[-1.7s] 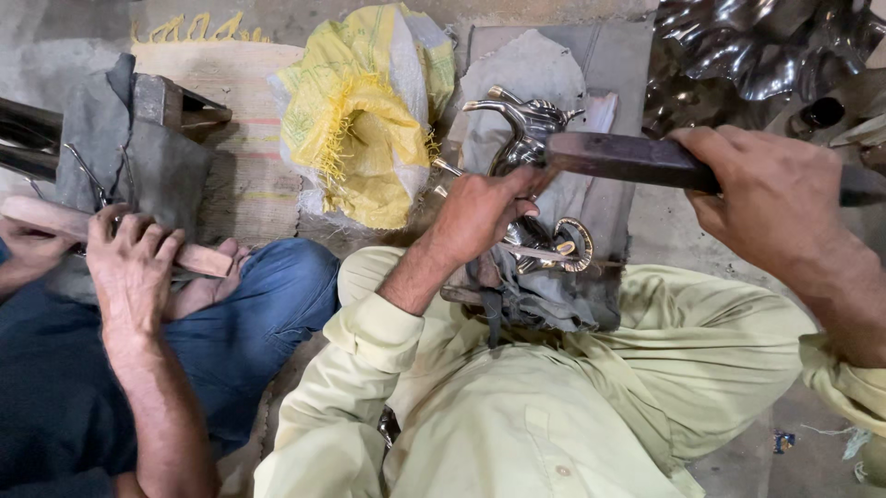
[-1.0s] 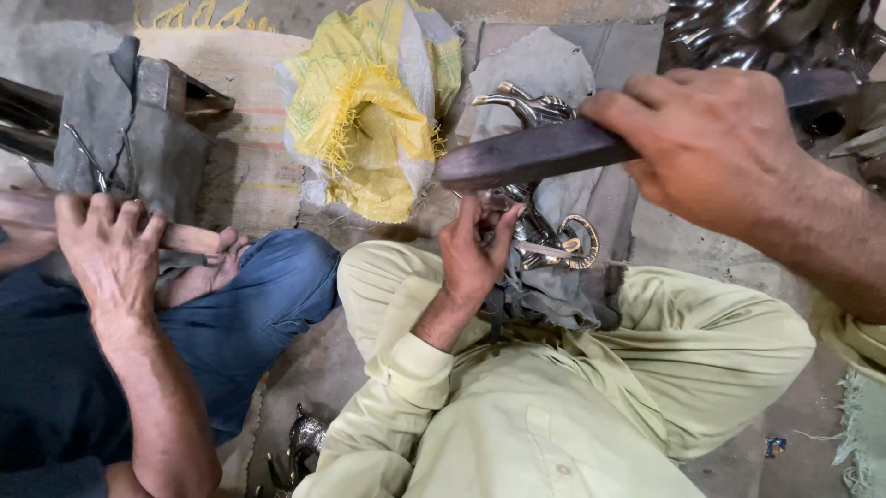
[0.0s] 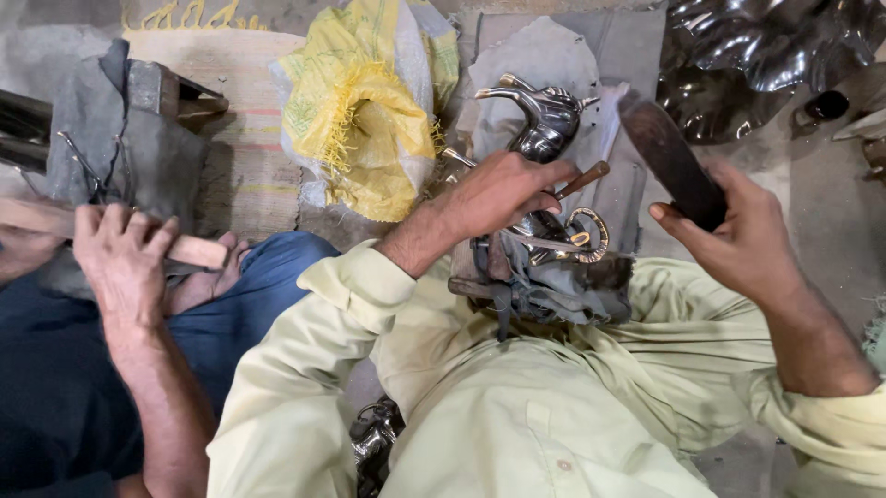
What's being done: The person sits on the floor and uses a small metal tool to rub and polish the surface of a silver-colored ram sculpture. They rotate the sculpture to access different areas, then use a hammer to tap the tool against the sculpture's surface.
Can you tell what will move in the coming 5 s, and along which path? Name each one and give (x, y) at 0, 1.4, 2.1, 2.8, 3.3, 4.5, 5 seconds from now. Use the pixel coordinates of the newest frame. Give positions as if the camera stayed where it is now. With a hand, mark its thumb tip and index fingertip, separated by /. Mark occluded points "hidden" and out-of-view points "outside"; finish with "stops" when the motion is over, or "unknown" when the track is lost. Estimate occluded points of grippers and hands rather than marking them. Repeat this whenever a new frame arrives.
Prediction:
dark wooden hammering bar: (682, 173) (711, 217) (702, 173) (704, 204) (705, 237) (669, 168) (687, 197)
small rusty metal chisel: (573, 185) (574, 191) (526, 191) (563, 190) (571, 210) (512, 183) (538, 201)
left hand: (553, 212)/(567, 181) (550, 208)/(564, 185) (525, 200)/(528, 175) (537, 207)/(555, 184) (542, 214)/(565, 201) (511, 204)/(515, 180) (527, 213)/(538, 185)
right hand: (656, 214)/(680, 188) (701, 228)/(716, 198) (684, 188)/(683, 136) (703, 223)/(714, 189) (695, 247)/(713, 218) (680, 191)/(666, 139) (700, 212)/(704, 170)

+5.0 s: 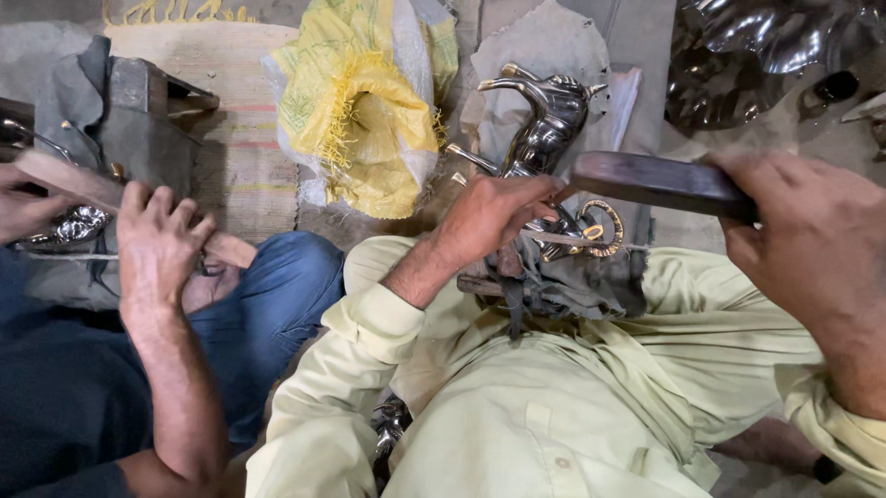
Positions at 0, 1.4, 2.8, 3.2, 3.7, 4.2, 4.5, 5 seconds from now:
dark wooden hammering bar: (720, 190) (690, 202) (717, 136) (737, 178) (686, 134) (696, 128) (737, 135) (762, 222)
small rusty metal chisel: (556, 196) (535, 174) (555, 184) (581, 183) (531, 195) (530, 192) (564, 180) (602, 203)
left hand: (544, 210)/(557, 181) (540, 190)/(539, 162) (548, 198)/(553, 173) (560, 210)/(571, 185) (539, 205)/(533, 188) (541, 203)/(532, 189) (559, 203)/(561, 177) (565, 222)/(587, 203)
right hand: (734, 205)/(740, 161) (681, 236)/(704, 201) (740, 155)/(715, 101) (751, 193)/(752, 151) (700, 145)/(686, 96) (695, 135)/(685, 95) (748, 163)/(738, 115) (731, 229)/(758, 204)

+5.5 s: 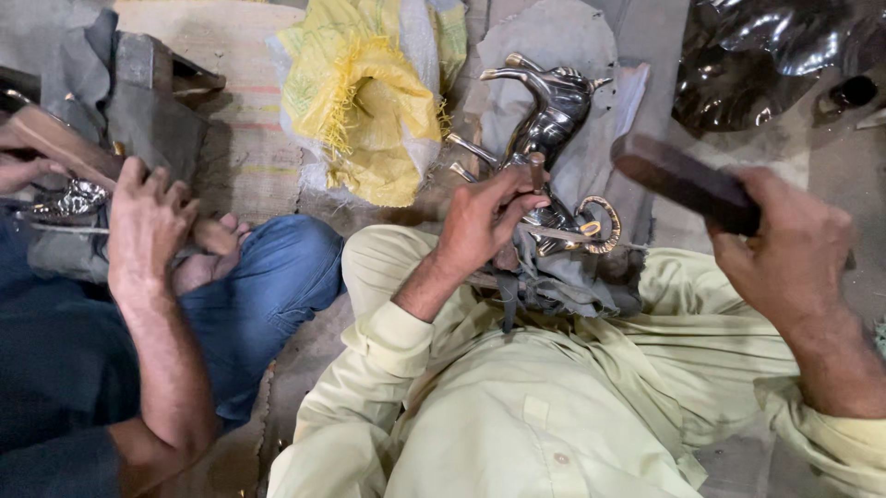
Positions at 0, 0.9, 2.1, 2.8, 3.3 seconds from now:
dark wooden hammering bar: (720, 199) (714, 176) (716, 138) (759, 175) (722, 148)
small rusty metal chisel: (536, 174) (549, 192) (549, 179) (561, 171) (534, 185)
left hand: (543, 190)/(544, 159) (531, 204)/(547, 178) (545, 199)/(552, 175) (560, 200)/(563, 170) (546, 203)/(533, 193)
right hand: (714, 217)/(735, 180) (735, 196)/(729, 144) (741, 159)/(717, 111) (765, 200)/(769, 159) (719, 152)/(709, 117)

